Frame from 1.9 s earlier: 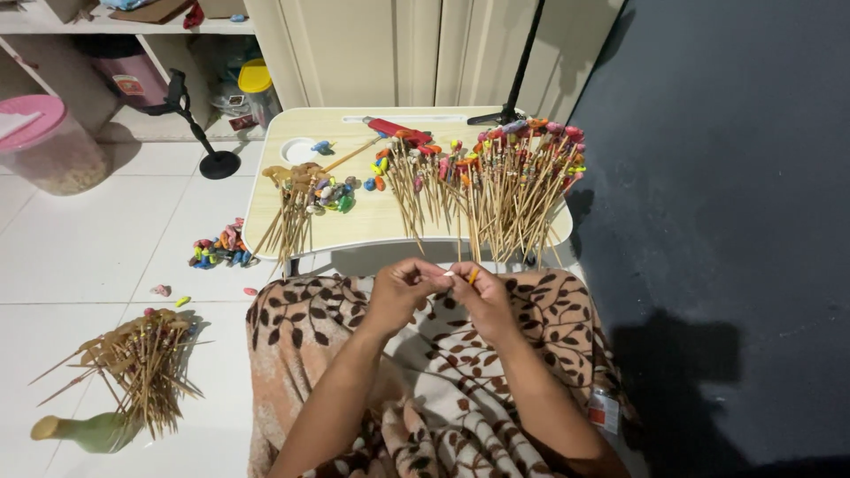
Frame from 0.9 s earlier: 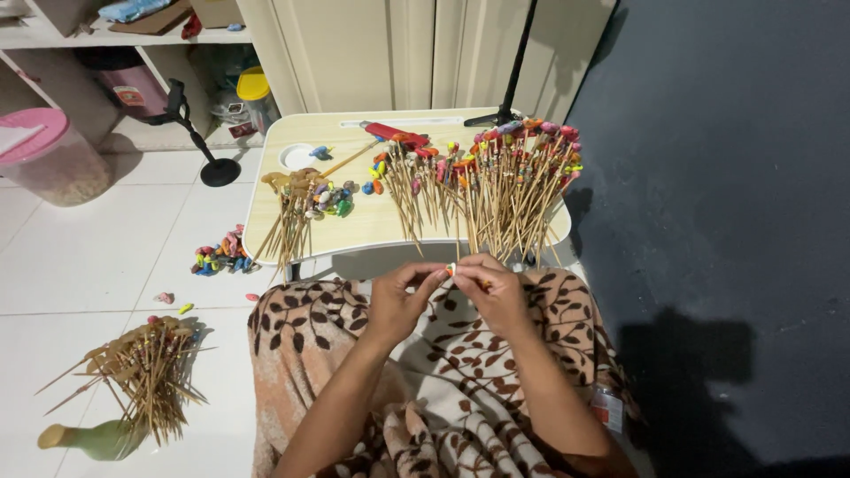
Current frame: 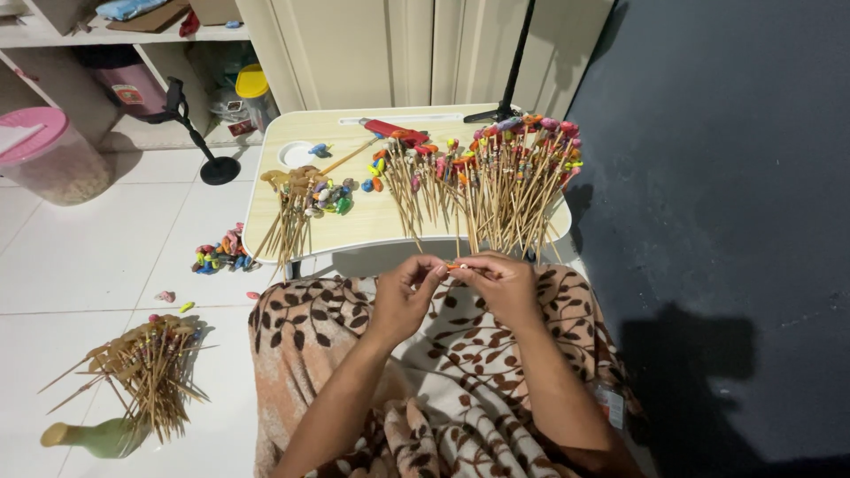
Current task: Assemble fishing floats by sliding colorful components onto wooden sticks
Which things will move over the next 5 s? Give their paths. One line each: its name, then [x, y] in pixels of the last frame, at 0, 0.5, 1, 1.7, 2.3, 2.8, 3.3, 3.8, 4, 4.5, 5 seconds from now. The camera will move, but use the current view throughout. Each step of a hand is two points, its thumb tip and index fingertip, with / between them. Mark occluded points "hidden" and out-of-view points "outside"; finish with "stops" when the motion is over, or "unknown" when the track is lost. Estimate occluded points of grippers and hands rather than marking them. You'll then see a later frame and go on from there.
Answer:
left hand: [442, 271]/[446, 267] [445, 275]/[441, 270] [450, 279]/[448, 265] [448, 276]/[442, 260] [449, 279]/[449, 271] [453, 280]/[451, 270] [448, 274]/[446, 259] [459, 277]/[458, 269] [447, 276]/[444, 265] [449, 274]/[445, 261] [443, 268]/[440, 257]

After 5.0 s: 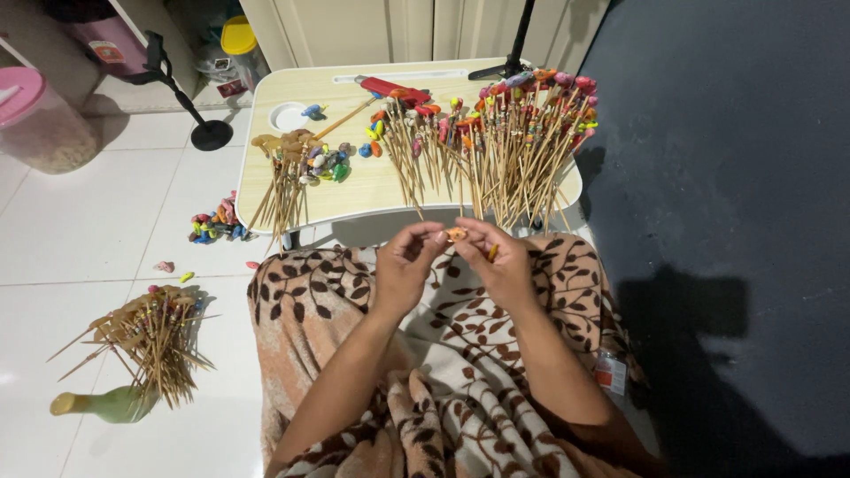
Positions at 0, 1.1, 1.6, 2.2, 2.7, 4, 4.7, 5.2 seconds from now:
orange and white float piece: [456, 234] [451, 235] [446, 234] [445, 227] hidden [311, 159] stops
small yellow tool: [493, 252] [488, 261] [491, 253] [485, 240] [495, 234] stops
left hand: [445, 236]/[441, 224] [454, 246]/[447, 219] [450, 246]/[440, 217] [443, 231]/[441, 220] [324, 149]/[315, 151] [404, 166]/[400, 170] [420, 167]/[402, 162] [410, 165]/[403, 159]
right hand: [459, 243]/[460, 222] [464, 237]/[459, 230] [459, 238]/[455, 225] [455, 232]/[453, 221] [468, 223]/[471, 204] [471, 225]/[470, 212] stops

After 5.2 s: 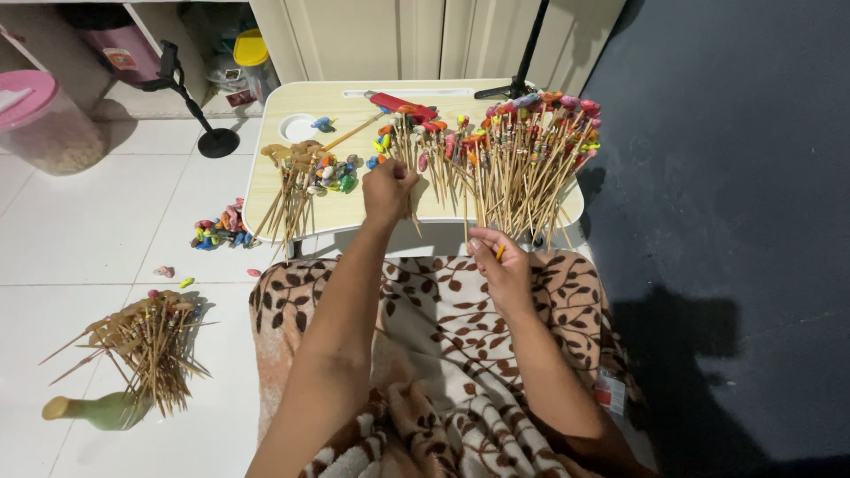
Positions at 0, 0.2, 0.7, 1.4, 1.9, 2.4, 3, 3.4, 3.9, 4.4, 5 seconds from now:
small yellow tool: [501, 252] [500, 253] [503, 247] hidden hidden [483, 243] [462, 241] [455, 243] [457, 246] [463, 253] [461, 243]
orange and white float piece: [405, 109] [385, 110] [379, 81] [447, 214] [436, 232] [442, 237] [449, 241] [444, 241] [445, 240] [452, 246] [444, 236]
thin wooden stick: [409, 162] [403, 171] [395, 146] [466, 222] [534, 194] [524, 171] [542, 180] [546, 200] [555, 242] [552, 255] [528, 222]
left hand: [415, 180]/[408, 174] [417, 178]/[409, 176] [409, 173]/[409, 172] [450, 243]/[444, 202] [445, 240]/[441, 217] [449, 244]/[447, 222] [454, 251]/[451, 224] [453, 251]/[448, 227] [449, 248]/[451, 224] [456, 258]/[463, 233] [450, 245]/[448, 222]
right hand: [474, 241]/[473, 229] [475, 242]/[474, 231] [477, 237]/[476, 224] [471, 242]/[466, 230] [486, 241]/[489, 209] [479, 244]/[474, 226] [467, 246]/[469, 247] [466, 248]/[459, 246] [464, 255]/[461, 251] [471, 250]/[469, 255] [465, 245]/[459, 250]

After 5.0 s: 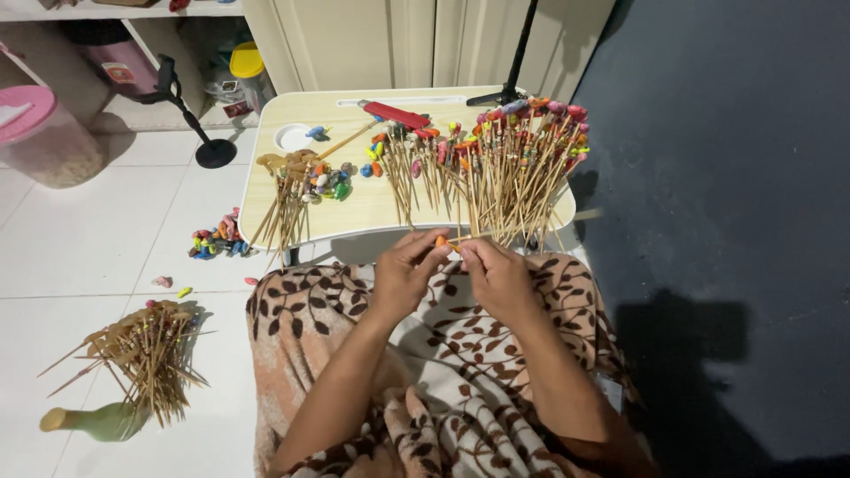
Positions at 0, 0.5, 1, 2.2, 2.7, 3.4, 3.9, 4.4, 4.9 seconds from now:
orange and white float piece: [441, 242] [446, 249] [446, 252] [447, 245] [451, 245] [451, 262] [439, 239] [443, 239] [445, 242]
thin wooden stick: [523, 227] [492, 305] [514, 326] [551, 267] [521, 311] [506, 276] [497, 253] [506, 227] [517, 196]
left hand: [448, 251]/[445, 228] [444, 257]/[454, 238] [446, 262]/[455, 247] [450, 249]/[447, 233] [457, 255]/[459, 234] [452, 269]/[454, 253] [451, 242]/[439, 230] [452, 242]/[446, 219] [450, 235]/[442, 241]
right hand: [462, 250]/[456, 255] [468, 257]/[468, 261] [466, 264]/[462, 269] [455, 252]/[456, 240] [460, 246]/[463, 235] [464, 246]/[460, 257] [444, 253]/[447, 226] [451, 258]/[449, 233] [439, 253]/[458, 259]

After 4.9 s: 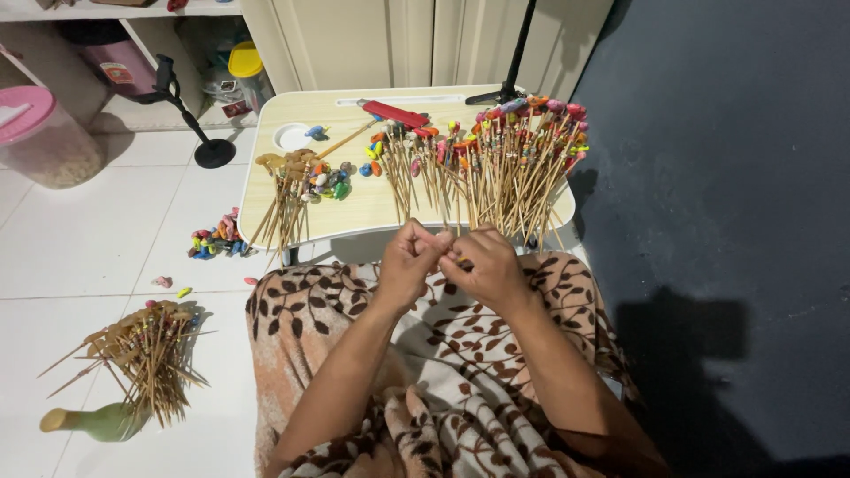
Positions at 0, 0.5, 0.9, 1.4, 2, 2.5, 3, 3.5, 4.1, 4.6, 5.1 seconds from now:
small yellow tool: [456, 256] [456, 252] [455, 249] [480, 248] [489, 245] [486, 242] [487, 232] [497, 234] [479, 242] [466, 247] [468, 246]
orange and white float piece: [445, 240] [447, 245] [447, 246] [454, 253] [461, 258] [462, 261] [468, 247] [472, 248] [460, 243] [446, 253] [447, 253]
thin wooden stick: [516, 194] [529, 157] [452, 212] [449, 238] hidden hidden [448, 243] [452, 240] [434, 220] [418, 223] [420, 215]
left hand: [449, 233]/[441, 239] [418, 230]/[412, 230] [445, 251]/[435, 231] [443, 256]/[438, 242] [457, 265]/[456, 254] [461, 267]/[465, 253] [458, 252]/[460, 233] [459, 247]/[462, 231] [403, 212]/[413, 201] [363, 191]/[385, 182] [383, 183]/[408, 157]
right hand: [438, 251]/[457, 257] [448, 256]/[436, 226] [457, 253]/[439, 232] [463, 258]/[453, 225] [471, 258]/[465, 249] [466, 260]/[461, 249] [474, 245]/[467, 241] [481, 248]/[478, 242] [466, 239]/[464, 245] [451, 252]/[448, 250] [451, 251]/[446, 251]

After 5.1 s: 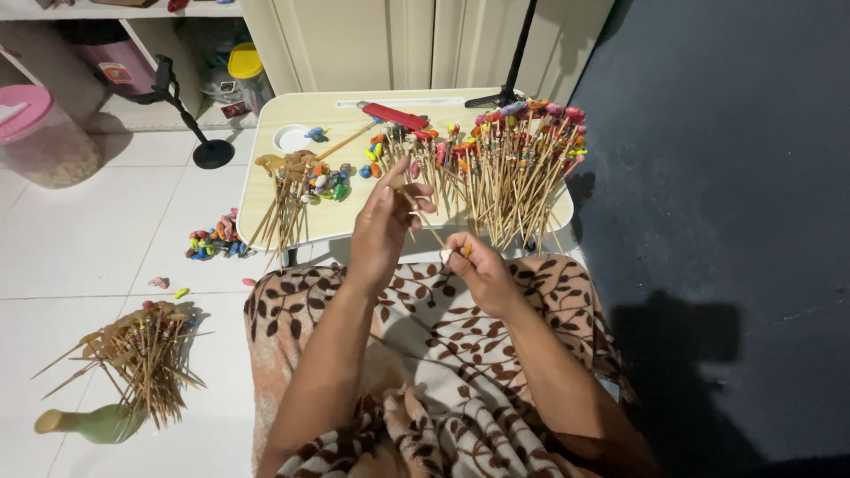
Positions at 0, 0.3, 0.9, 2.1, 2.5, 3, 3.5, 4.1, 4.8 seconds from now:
small yellow tool: [467, 248] [473, 242] [483, 238] [493, 239] [488, 243] [482, 247] [476, 252] [490, 254] [481, 260]
orange and white float piece: [446, 255] [453, 245] [460, 238] [462, 236] [451, 242] [449, 249] [451, 253] [452, 232] [463, 255]
thin wooden stick: [420, 216] [443, 225] hidden [268, 218] stops
left hand: [383, 184]/[408, 159] [447, 236]/[448, 223] [392, 214]/[395, 211] [334, 198]/[326, 193] [453, 253]/[445, 241] [447, 260]/[443, 246] [449, 261]/[444, 245] [450, 241]/[446, 225] [448, 262]/[452, 251]
right hand: [451, 253]/[446, 253] [456, 242]/[452, 242] [466, 237]/[462, 236] [463, 239]/[464, 233] [452, 251]/[453, 245] [452, 249]/[447, 246] [460, 251]/[446, 251] [460, 244]/[455, 236] [444, 273]/[448, 232]

